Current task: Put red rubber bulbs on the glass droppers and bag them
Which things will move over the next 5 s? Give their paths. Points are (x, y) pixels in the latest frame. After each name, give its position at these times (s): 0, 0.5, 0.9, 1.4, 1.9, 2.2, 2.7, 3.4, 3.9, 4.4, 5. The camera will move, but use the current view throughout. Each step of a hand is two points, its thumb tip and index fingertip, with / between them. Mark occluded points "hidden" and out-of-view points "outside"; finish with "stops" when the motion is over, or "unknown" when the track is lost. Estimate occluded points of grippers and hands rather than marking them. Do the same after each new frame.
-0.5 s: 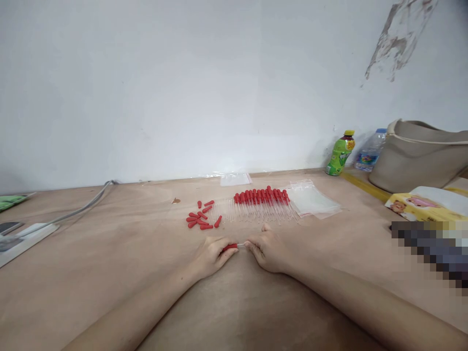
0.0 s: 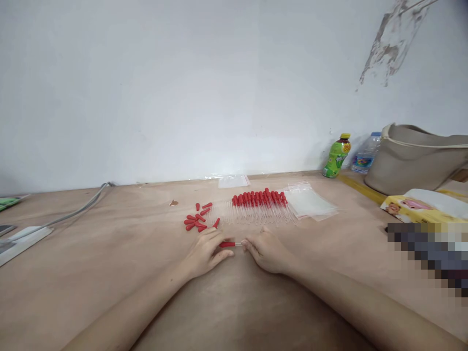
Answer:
red rubber bulb: hidden (198, 253) (219, 236) (219, 234) (219, 234) (221, 233) (227, 234) (230, 239) (231, 238) (232, 245) (230, 244)
clear glass dropper tube: hidden hidden hidden hidden (238, 225) (251, 233) (250, 228) (245, 238) (247, 236) (247, 243) (245, 242)
left hand: (230, 253)/(232, 237) (196, 258)/(201, 257) (221, 238)/(224, 234) (222, 238)/(222, 229) (223, 239)/(222, 236) (225, 237)/(224, 236) (233, 237)/(231, 234) (235, 242)/(236, 243) (237, 242)/(239, 239) (238, 247)/(240, 249) (237, 247)/(239, 248)
right hand: (247, 241)/(249, 251) (261, 206)/(260, 214) (241, 204)/(243, 211) (236, 209)/(239, 215) (240, 226)/(243, 231) (251, 241)/(256, 235) (256, 230)/(256, 233) (253, 239)/(249, 241) (256, 237)/(253, 239) (254, 240)/(252, 245) (250, 240)/(249, 246)

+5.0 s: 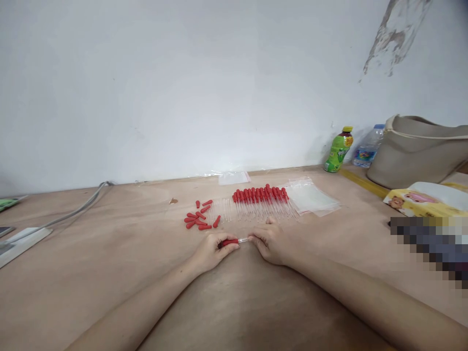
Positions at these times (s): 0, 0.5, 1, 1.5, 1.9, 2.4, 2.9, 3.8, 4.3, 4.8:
red rubber bulb: (230, 242) (228, 237) (232, 240) (231, 241) (231, 240) (244, 194) hidden hidden hidden hidden
red rubber bulb: (216, 221) (216, 221) (216, 221) (216, 221) (216, 221) (216, 221) (216, 221) (223, 238) stops
clear glass dropper tube: hidden hidden hidden hidden hidden hidden hidden (244, 228) (248, 236) (242, 238)
left hand: (238, 244)/(239, 245) (234, 243)/(235, 235) (237, 245)/(238, 241) (238, 246)/(239, 242) (231, 243)/(233, 229) (226, 244)/(225, 247) (220, 229)/(219, 230) (223, 239)/(223, 238) (228, 238)/(231, 238) (227, 239)/(230, 240)
right hand: (251, 237)/(249, 243) (249, 237)/(248, 239) (252, 237)/(250, 242) (249, 238)/(255, 249) (249, 242)/(250, 249) (247, 200)/(250, 207) (236, 205)/(240, 211) (247, 234)/(252, 238) (256, 236)/(259, 237) (251, 240)/(247, 243)

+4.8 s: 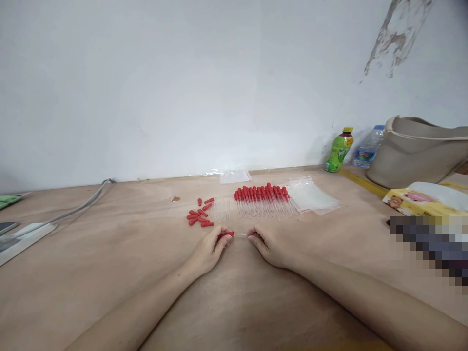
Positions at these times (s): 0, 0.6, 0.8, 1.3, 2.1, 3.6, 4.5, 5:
red rubber bulb: (227, 234) (228, 233) (230, 236) (231, 238) (233, 243) (236, 239) (253, 190) hidden
left hand: (229, 236)/(232, 237) (231, 235)/(232, 236) (233, 238)/(235, 239) (236, 240)/(238, 236) (239, 247)/(241, 244) (236, 242)/(236, 229) (234, 241)/(235, 240) (211, 225)/(210, 222)
right hand: (252, 237)/(249, 240) (252, 236)/(248, 239) (252, 236)/(249, 241) (254, 236)/(250, 237) (254, 241)/(254, 245) (250, 238)/(257, 248) (254, 195)/(258, 200) (230, 206)/(234, 209)

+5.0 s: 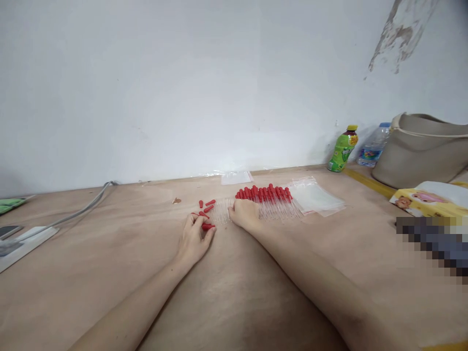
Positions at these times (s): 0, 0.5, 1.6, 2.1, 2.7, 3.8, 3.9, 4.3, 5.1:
red rubber bulb: (208, 226) (209, 226) (236, 239) (237, 248) (235, 242) (236, 248) (236, 248) (236, 249) (262, 189)
clear glass dropper tube: hidden (238, 214) (251, 238) (251, 246) (250, 240) (252, 246) (252, 247) (250, 248) (267, 200)
left hand: (212, 227)/(212, 225) (210, 226)/(209, 227) (238, 242)/(239, 240) (241, 248)/(246, 250) (240, 246)/(241, 241) (244, 252)/(244, 249) (244, 251)/(244, 248) (243, 251)/(243, 248) (237, 247)/(238, 244)
right hand: (232, 208)/(236, 210) (242, 221)/(244, 225) (258, 239)/(259, 243) (257, 245)/(256, 249) (258, 241)/(256, 242) (258, 246)/(257, 252) (257, 246)/(261, 256) (253, 243)/(260, 258) (268, 197)/(270, 205)

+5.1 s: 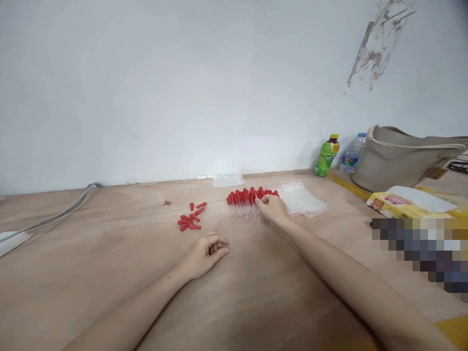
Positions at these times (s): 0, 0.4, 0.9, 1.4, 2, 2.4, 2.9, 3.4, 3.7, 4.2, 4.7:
red rubber bulb: (195, 227) (195, 227) (195, 228) (196, 228) (224, 237) (228, 238) (227, 237) (230, 247) (229, 247) (229, 250) (228, 254)
clear glass dropper tube: hidden hidden hidden hidden hidden (247, 234) (242, 238) (243, 245) (244, 244) (244, 246) (243, 250)
left hand: (227, 249)/(229, 246) (227, 249)/(229, 247) (209, 233)/(209, 233) (196, 226)/(198, 226) (225, 240)/(228, 235) (231, 241)/(233, 244) (231, 241)/(233, 243) (232, 249)/(236, 251) (235, 251)/(237, 249) (234, 253)/(236, 252) (236, 256)/(237, 257)
right hand: (258, 199)/(260, 208) (250, 199)/(256, 208) (222, 208)/(226, 212) (226, 217)/(228, 222) (254, 241)/(257, 241) (253, 236)/(252, 239) (251, 242)/(247, 241) (251, 246)/(249, 250) (253, 245)/(250, 248) (252, 245)/(249, 248) (249, 248)/(249, 254)

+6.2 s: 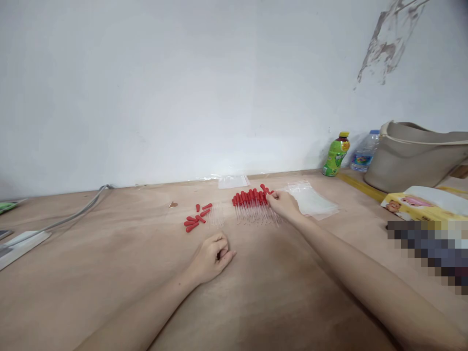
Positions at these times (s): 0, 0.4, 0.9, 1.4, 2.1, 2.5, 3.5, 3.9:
red rubber bulb: hidden hidden hidden hidden (220, 209) (213, 203) (230, 236) (233, 237)
clear glass dropper tube: hidden hidden hidden hidden hidden (248, 221) (259, 233) (252, 236)
bunch of red rubber bulbs: (196, 219) (196, 219) (196, 219) (200, 218) (213, 219) (212, 218) stops
left hand: (232, 251)/(221, 260) (232, 251)/(220, 260) (203, 222)/(200, 219) (205, 203)/(206, 203) (223, 209)/(223, 205) (215, 203)/(213, 199) (232, 239)/(228, 237) (234, 239)/(235, 232)
right hand: (269, 197)/(269, 204) (263, 197)/(264, 205) (252, 201)/(255, 205) (223, 209)/(227, 213) (232, 212)/(235, 214) (253, 219)/(253, 221) (266, 235)/(263, 237) (262, 240)/(257, 241)

